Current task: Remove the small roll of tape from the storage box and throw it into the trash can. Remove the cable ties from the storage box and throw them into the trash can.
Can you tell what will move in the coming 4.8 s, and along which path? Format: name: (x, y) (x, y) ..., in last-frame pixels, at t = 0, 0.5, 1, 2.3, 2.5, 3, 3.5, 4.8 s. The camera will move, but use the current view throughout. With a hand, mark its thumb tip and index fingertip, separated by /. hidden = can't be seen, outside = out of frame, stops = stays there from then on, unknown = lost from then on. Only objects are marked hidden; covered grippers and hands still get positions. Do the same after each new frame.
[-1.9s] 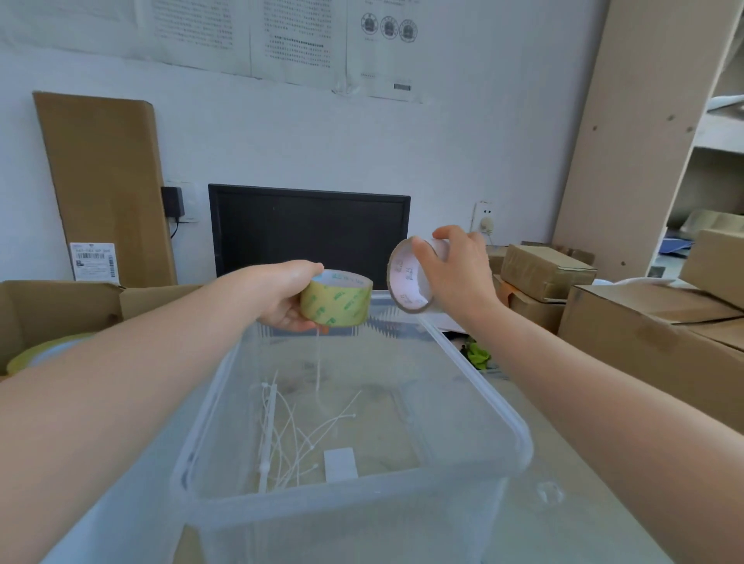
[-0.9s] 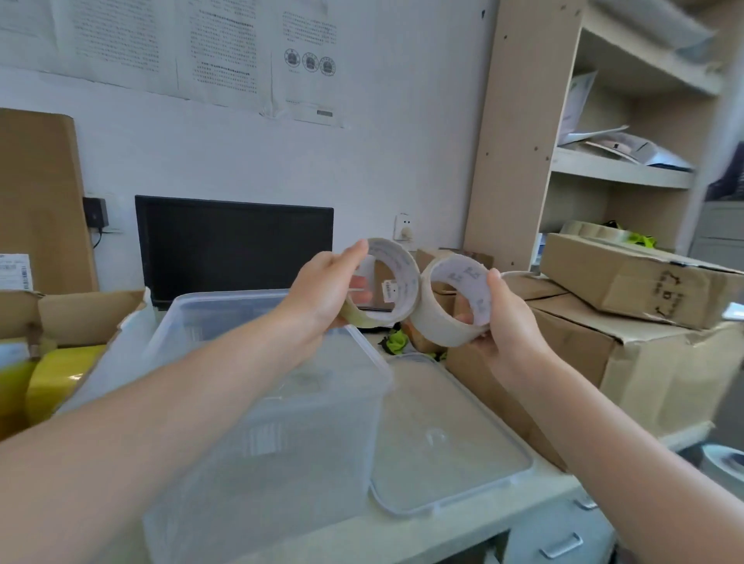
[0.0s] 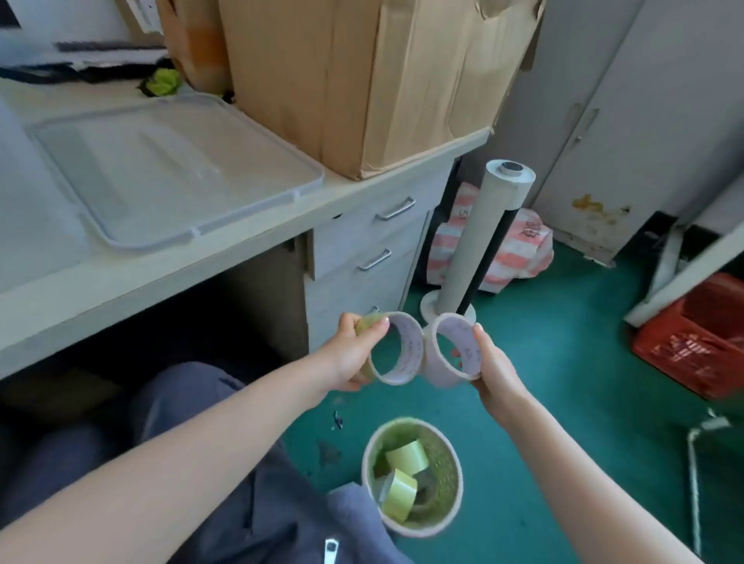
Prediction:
small yellow-green tape roll: (392, 348) (374, 402) (388, 418) (395, 442) (395, 442) hidden hidden hidden
small white tape roll: (452, 350) (451, 477) (429, 478) (429, 478) (429, 478) hidden hidden hidden
left hand: (382, 313)/(370, 332) (358, 380)/(352, 398) (374, 398)/(367, 411) (341, 348)/(347, 366) (311, 297)/(321, 318) outside unknown
right hand: (472, 324)/(453, 330) (468, 470)/(461, 491) (434, 442)/(422, 444) (392, 338)/(375, 344) (359, 270)/(338, 271) outside outside outside

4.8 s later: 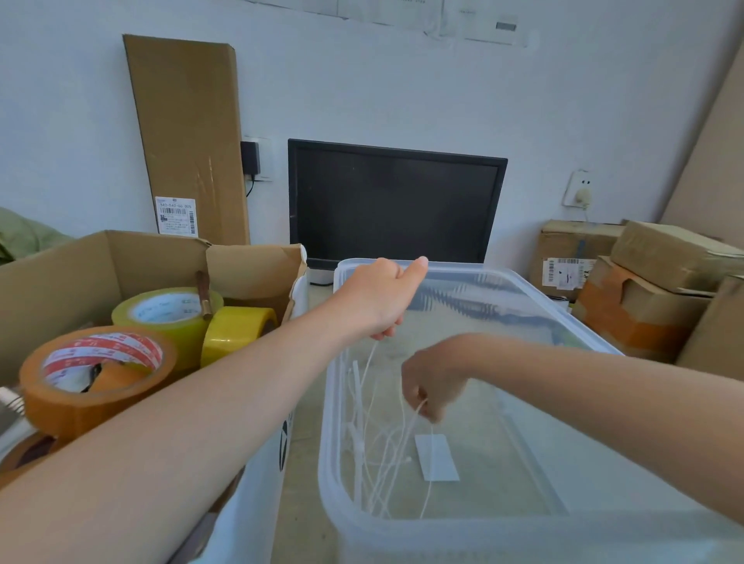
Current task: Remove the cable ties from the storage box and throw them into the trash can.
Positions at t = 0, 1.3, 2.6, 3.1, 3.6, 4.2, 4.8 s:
bunch of white cable ties: (381, 448) (393, 271) (399, 267) (395, 275) (374, 292) (376, 292) (365, 271)
left hand: (420, 253)/(407, 297) (397, 261)/(401, 280) (401, 247)/(433, 284) (396, 230)/(403, 278) (394, 266)/(394, 280) (402, 266)/(406, 280) (377, 244)/(399, 265)
right hand: (432, 418)/(430, 417) (488, 205)/(483, 214) (402, 250)/(422, 276) (411, 234)/(412, 270) (408, 413)/(448, 418) (457, 419)/(450, 415) (451, 283)/(462, 295)

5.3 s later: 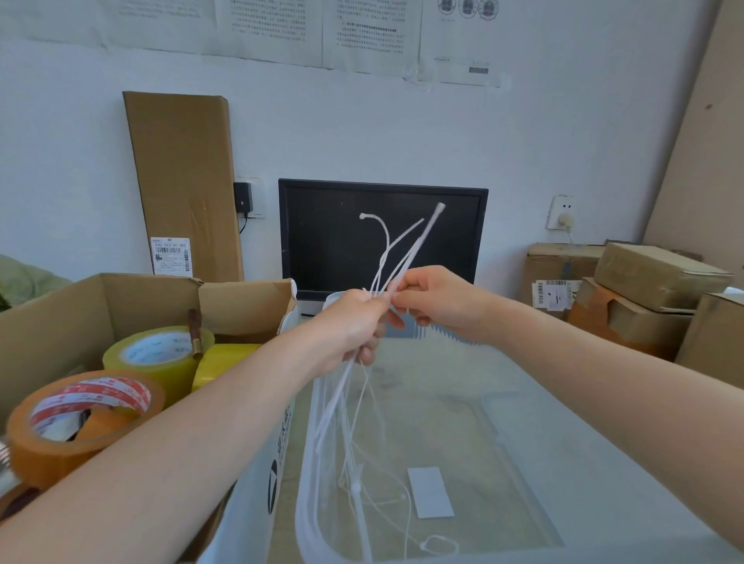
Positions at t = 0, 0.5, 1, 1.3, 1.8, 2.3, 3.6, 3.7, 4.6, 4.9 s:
bunch of white cable ties: (372, 308) (352, 314) (354, 315) (359, 313) (370, 307) (361, 302) (357, 306) (355, 308) (356, 314) (356, 305)
left hand: (383, 291)/(393, 319) (374, 291)/(369, 304) (377, 292)/(372, 305) (374, 286)/(373, 300) (365, 288)/(378, 306) (366, 275)/(369, 291) (365, 290)/(382, 299) (366, 284)/(382, 298) (370, 283)/(375, 298) (363, 275)/(373, 281)
right hand: (388, 297)/(389, 308) (373, 499)/(393, 464) (416, 443)/(423, 448) (432, 353)/(437, 364) (416, 311)/(426, 322) (383, 312)/(400, 325) (368, 296)/(370, 314) (379, 283)/(371, 303) (398, 407)/(413, 429) (413, 287)/(409, 313)

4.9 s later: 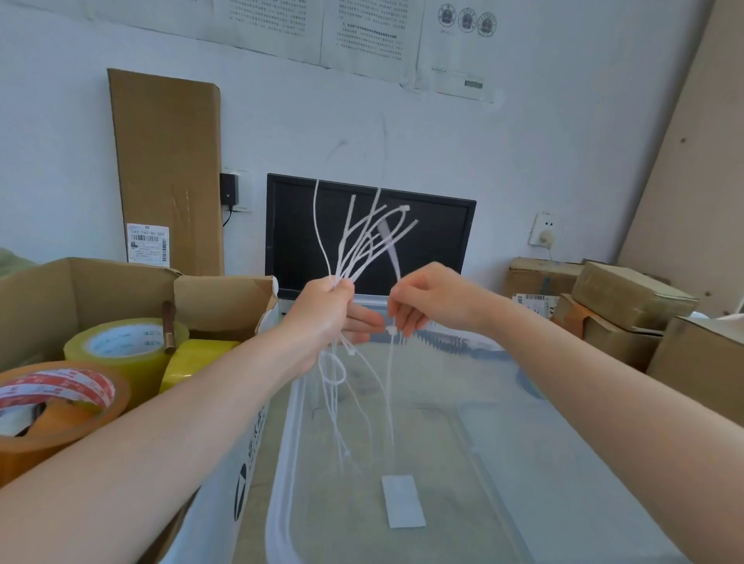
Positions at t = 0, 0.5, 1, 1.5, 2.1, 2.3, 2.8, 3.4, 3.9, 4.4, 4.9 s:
bunch of white cable ties: (341, 308) (336, 309) (345, 308) (340, 314) (359, 302) (359, 293) (361, 295) (349, 317) (344, 329) (401, 257) (626, 358)
left hand: (349, 279)/(360, 285) (342, 284)/(355, 290) (363, 294)/(380, 307) (332, 227)/(361, 309) (394, 270)/(392, 322) (375, 296)/(376, 322) (366, 270)/(398, 286) (389, 275)/(375, 312) (387, 288)/(371, 318) (433, 247)/(409, 301) outside
right hand: (399, 294)/(393, 320) (391, 277)/(382, 299) (372, 298)/(357, 296) (396, 311)/(334, 237) (404, 266)/(424, 286) (400, 272)/(408, 309) (365, 275)/(337, 286) (363, 286)/(355, 304) (359, 248)/(362, 297) (417, 231)/(411, 257) (730, 236)/outside

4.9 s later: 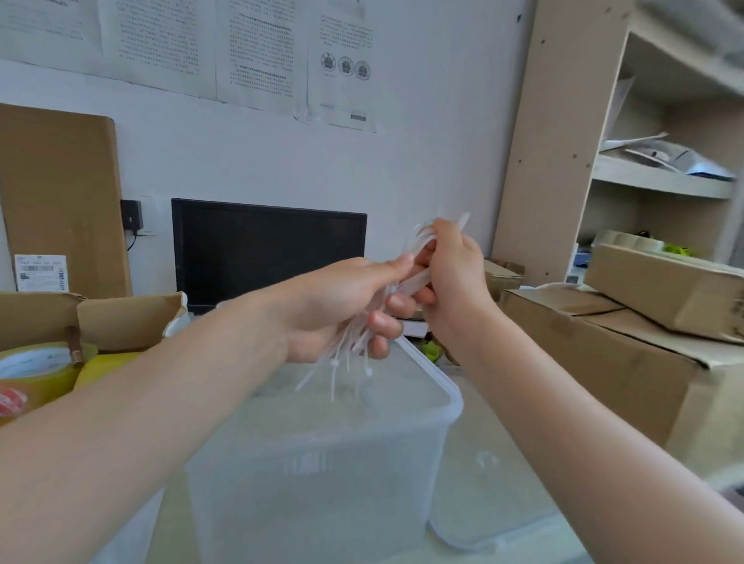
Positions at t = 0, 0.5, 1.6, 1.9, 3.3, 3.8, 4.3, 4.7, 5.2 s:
bunch of white cable ties: (381, 300) outside outside outside outside outside outside outside outside
left hand: (426, 253)/(436, 299) (740, 506)/(734, 543) outside outside outside outside outside outside outside
right hand: (438, 229)/(432, 250) outside/(687, 457) outside outside outside outside outside outside outside

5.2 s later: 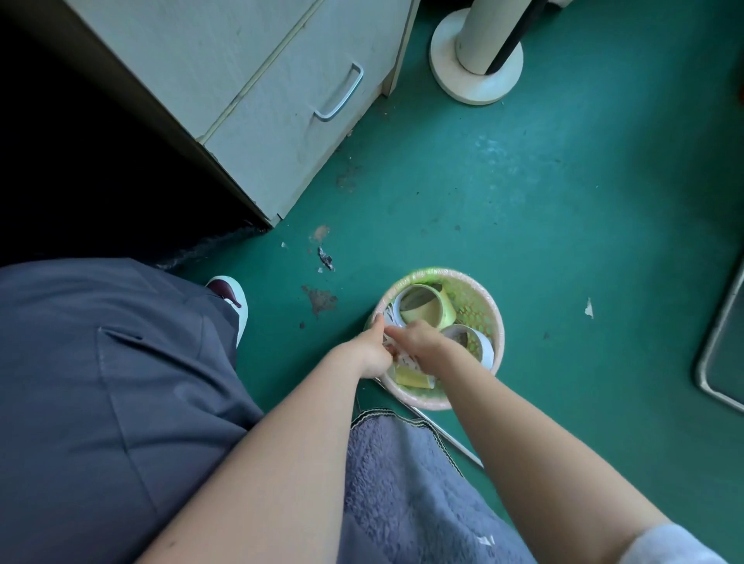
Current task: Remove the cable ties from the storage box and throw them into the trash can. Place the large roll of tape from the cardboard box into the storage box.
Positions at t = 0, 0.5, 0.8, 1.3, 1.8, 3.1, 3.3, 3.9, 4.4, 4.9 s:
bunch of white cable ties: (398, 345) (383, 347) (367, 344) (394, 338) (391, 403) hidden hidden hidden hidden hidden
left hand: (381, 356)/(383, 310) (383, 354)/(388, 319) (360, 344)/(357, 325) (366, 326)/(359, 320) (359, 337)/(370, 355) unknown
right hand: (384, 327)/(395, 346) (388, 328)/(379, 330) (378, 325)/(373, 326) (405, 311)/(395, 318) (447, 310)/(420, 315) unknown

